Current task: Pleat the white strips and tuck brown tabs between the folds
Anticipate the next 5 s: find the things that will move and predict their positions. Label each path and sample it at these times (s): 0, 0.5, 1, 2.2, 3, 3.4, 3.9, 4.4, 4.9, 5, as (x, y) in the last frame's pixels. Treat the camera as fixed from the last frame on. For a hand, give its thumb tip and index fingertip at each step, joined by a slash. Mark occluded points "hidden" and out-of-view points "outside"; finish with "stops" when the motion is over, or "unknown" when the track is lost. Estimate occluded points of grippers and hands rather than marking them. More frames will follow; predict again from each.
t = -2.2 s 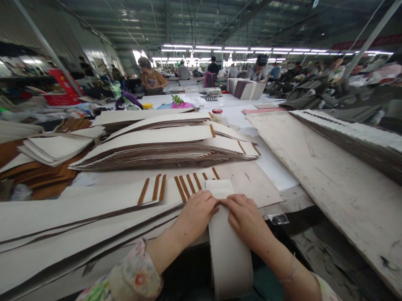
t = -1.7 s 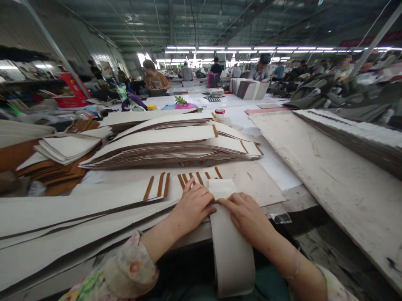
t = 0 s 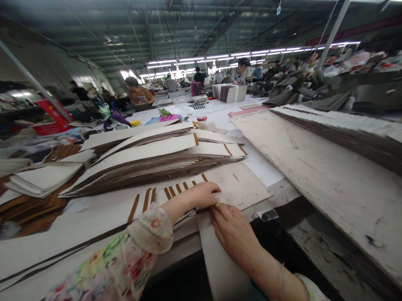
small bunch of white strips with brown ends: (221, 261) (222, 261) (224, 253) stops
left hand: (214, 200)/(219, 196) (213, 198)/(220, 198) (213, 204)/(219, 204) (203, 207)/(202, 203) (192, 211)/(200, 206) (197, 199)/(198, 201) (211, 191)/(212, 188) (212, 191)/(218, 189) (214, 195)/(219, 197) (213, 196)/(219, 195)
right hand: (217, 221)/(210, 209) (217, 220)/(210, 209) (223, 210)/(216, 207) (220, 208)/(208, 204) (215, 210)/(201, 205) (219, 210)/(211, 205) (221, 211)/(211, 204) (220, 210)/(211, 204) (220, 209)/(212, 203) (217, 204)/(212, 203)

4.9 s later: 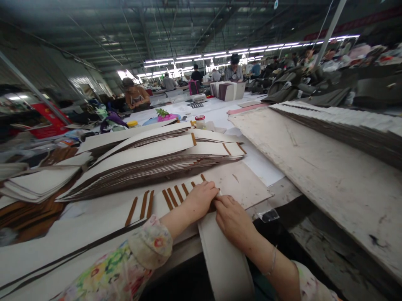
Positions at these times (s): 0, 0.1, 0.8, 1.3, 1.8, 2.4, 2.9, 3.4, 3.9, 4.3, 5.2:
small bunch of white strips with brown ends: (222, 256) (222, 255) (222, 254) (221, 254) (222, 253) (222, 257) (222, 254) (221, 249) (219, 250) (223, 255) (219, 272)
left hand: (213, 196)/(218, 198) (212, 197)/(218, 196) (203, 197)/(206, 192) (201, 198)/(202, 195) (198, 198)/(200, 198) (197, 223)/(197, 213) (203, 238)/(192, 209) (205, 223)/(208, 224) (203, 222)/(205, 225) (208, 227)/(202, 239) (196, 247)/(209, 234)
right hand: (219, 211)/(211, 204) (217, 206)/(211, 205) (217, 204)/(205, 186) (214, 203)/(202, 191) (212, 202)/(200, 195) (216, 200)/(209, 195) (218, 196)/(217, 181) (225, 193)/(223, 180) (219, 203)/(213, 191) (214, 203)/(209, 192) (213, 228)/(210, 219)

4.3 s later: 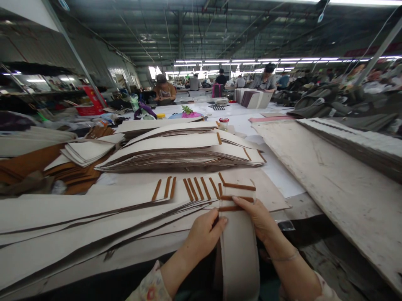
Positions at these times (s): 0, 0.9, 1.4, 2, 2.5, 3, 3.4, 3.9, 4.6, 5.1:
small bunch of white strips with brown ends: (238, 246) (238, 256) (225, 240) (42, 222) (62, 221) (73, 222) (106, 220) hidden hidden hidden
stack of white strips with brown ends: (102, 226) (102, 226) (102, 226) (102, 226) (111, 230) (104, 234) (122, 222) (132, 216) (149, 197) (157, 210)
left hand: (225, 218)/(218, 228) (221, 228)/(230, 223) outside/(154, 250) (102, 224)/(106, 202) (111, 232)/(110, 207) (110, 246)/(106, 216) (130, 242)/(136, 216) (145, 230)/(154, 218) (136, 211)/(134, 193) (139, 225)/(154, 184)
right hand: (236, 197)/(230, 188) (237, 217)/(230, 210) unknown

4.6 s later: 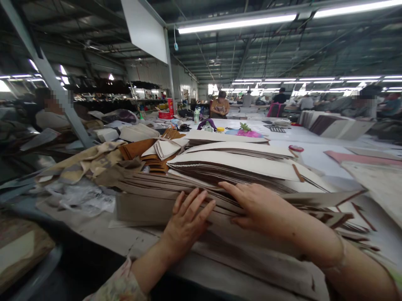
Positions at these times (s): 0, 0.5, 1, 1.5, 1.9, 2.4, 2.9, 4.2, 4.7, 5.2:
stack of white strips with brown ends: (223, 216) (229, 230) (239, 241) (238, 235) (239, 218) (251, 213) (238, 207) (227, 209) (241, 220) (251, 216)
left hand: (207, 224)/(213, 207) (206, 239)/(223, 202) (207, 248)/(225, 217) (219, 215)/(223, 200) (232, 231)/(240, 197) (225, 210)/(240, 189) (276, 237)/(279, 206) (278, 236)/(268, 207) (221, 225)/(227, 196) (214, 217)/(223, 188)
right hand: (234, 223)/(220, 188) (251, 261)/(237, 201) (267, 278)/(238, 219) (281, 253)/(259, 201) (264, 225)/(257, 193) (271, 230)/(267, 202) outside (284, 239)/(276, 211) (298, 248)/(287, 224) (324, 250)/(311, 221)

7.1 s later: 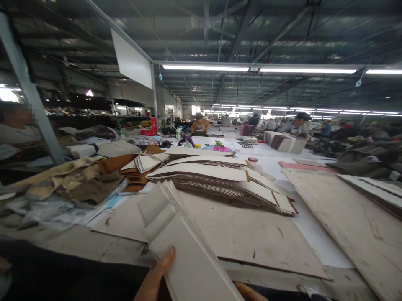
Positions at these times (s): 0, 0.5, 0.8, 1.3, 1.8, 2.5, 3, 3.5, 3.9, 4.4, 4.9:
stack of white strips with brown ends: (192, 263) (196, 273) (223, 240) (208, 221) (199, 219) (199, 220) (202, 220) stops
left hand: (173, 248)/(183, 246) (168, 247)/(178, 249) (162, 229)/(168, 221) (131, 229)/(135, 228) (161, 230)/(162, 209) (163, 228)/(165, 219) (163, 225)/(167, 219) (163, 226)/(168, 219) (162, 226)/(165, 216) (159, 227)/(158, 215) (154, 225)/(160, 212)

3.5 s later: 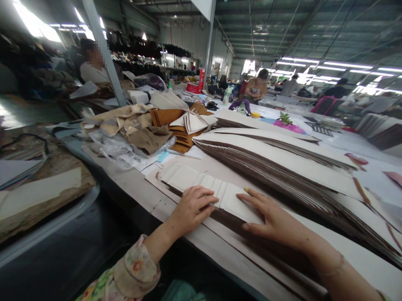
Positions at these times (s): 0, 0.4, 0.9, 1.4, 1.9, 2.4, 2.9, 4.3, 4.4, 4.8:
stack of white strips with brown ends: (270, 226) (270, 226) (270, 224) (270, 224) (270, 223) (265, 222) (261, 219) (263, 223) stops
left hand: (213, 208)/(219, 201) (213, 208)/(216, 197) (208, 206)/(208, 192) (204, 203)/(212, 192) (207, 202)/(216, 188) (197, 202)/(198, 195) (197, 202)/(199, 194) (203, 206)/(205, 180) stops
right hand: (246, 228)/(240, 196) (246, 226)/(241, 194) (243, 224)/(238, 193) (244, 223)/(238, 194) (246, 219)/(240, 194) (252, 218)/(237, 204) (246, 216)/(228, 202) (262, 224)/(236, 207) (262, 225)/(236, 207) (252, 219)/(231, 203)

